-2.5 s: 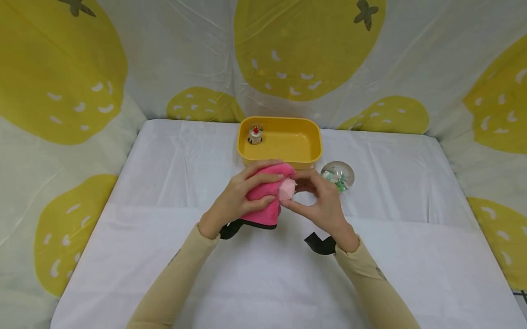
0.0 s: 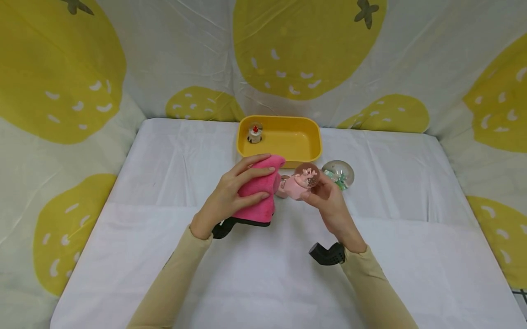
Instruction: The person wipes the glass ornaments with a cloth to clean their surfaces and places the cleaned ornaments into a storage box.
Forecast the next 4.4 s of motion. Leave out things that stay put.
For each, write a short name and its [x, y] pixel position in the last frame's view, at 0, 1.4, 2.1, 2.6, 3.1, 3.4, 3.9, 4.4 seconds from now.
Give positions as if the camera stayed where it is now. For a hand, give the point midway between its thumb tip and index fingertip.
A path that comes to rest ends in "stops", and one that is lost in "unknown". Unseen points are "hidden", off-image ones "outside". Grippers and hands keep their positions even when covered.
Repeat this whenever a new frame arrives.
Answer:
pink cleaning cloth: [257, 190] [267, 194] [271, 196] [266, 195] stops
small pink-based snow globe: [301, 181] [293, 188] [293, 191] [288, 187] [288, 186] [293, 189] [289, 188] [290, 186]
left hand: [275, 185] [286, 187] [290, 196] [285, 191] [287, 189] [290, 194] [286, 191] [287, 189]
right hand: [306, 179] [295, 194] [297, 189] stops

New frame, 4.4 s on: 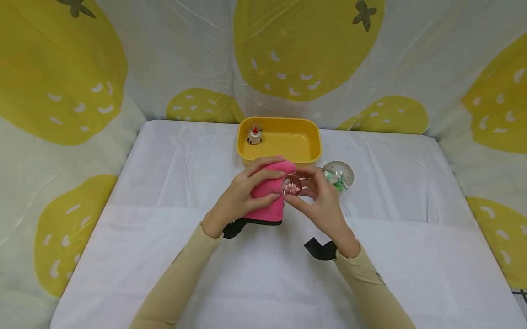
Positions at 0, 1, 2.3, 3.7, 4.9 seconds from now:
pink cleaning cloth: [268, 193] [271, 193] [269, 195] [256, 187] [244, 190]
small pink-based snow globe: [290, 186] [292, 188] [291, 189] [303, 175] [282, 134]
left hand: [288, 190] [291, 193] [289, 190] [273, 183] [259, 183]
right hand: [296, 186] [298, 188] [300, 191] [316, 168] [292, 125]

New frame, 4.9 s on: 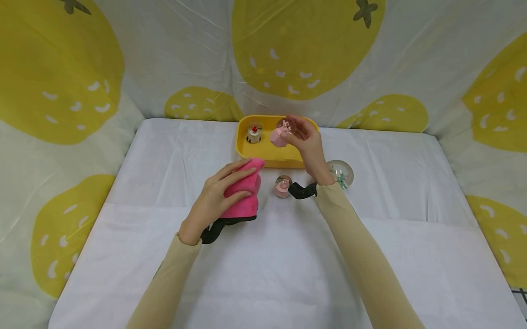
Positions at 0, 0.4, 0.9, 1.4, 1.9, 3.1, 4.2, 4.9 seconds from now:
small pink-based snow globe: [282, 133] [275, 129] [272, 128] [271, 130] [269, 133] stops
right hand: [291, 124] [285, 119] [281, 118] [279, 121] [275, 124] [280, 118] [298, 152] [292, 185]

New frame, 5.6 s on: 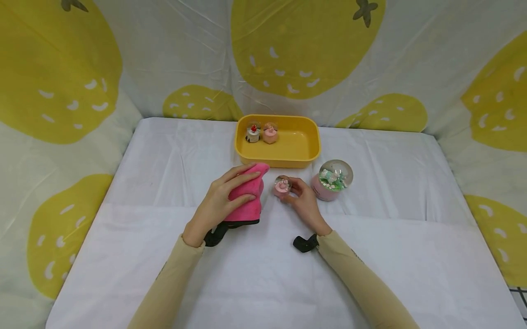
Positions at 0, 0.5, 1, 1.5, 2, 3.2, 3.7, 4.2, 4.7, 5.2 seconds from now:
pink cleaning cloth: [245, 194] [245, 191] [254, 192] [262, 192] [271, 194] [269, 192] [269, 193] [270, 195] [268, 196] [265, 193]
small pink-based snow globe: [282, 186] [288, 181] [288, 180] [287, 183] [291, 188] [290, 185] [290, 186] [292, 191] [289, 192] [286, 187]
right hand: [288, 188] [294, 181] [297, 179] [294, 185] [297, 188] [295, 189] [297, 187] [300, 188] [298, 190] [296, 191]

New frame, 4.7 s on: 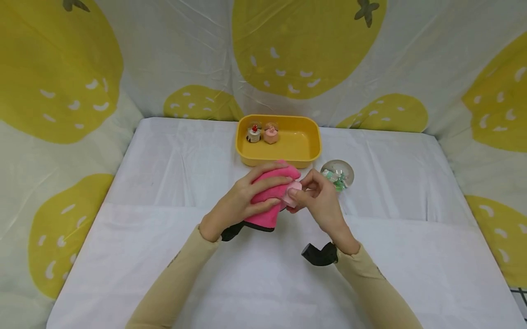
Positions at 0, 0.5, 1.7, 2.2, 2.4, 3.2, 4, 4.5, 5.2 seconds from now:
pink cleaning cloth: [269, 196] [266, 193] [267, 194] [270, 195] [265, 192] [257, 188] [257, 191] [269, 195] [267, 198]
left hand: [290, 193] [288, 190] [289, 189] [292, 195] [286, 192] [276, 183] [276, 183] [288, 183] [287, 190]

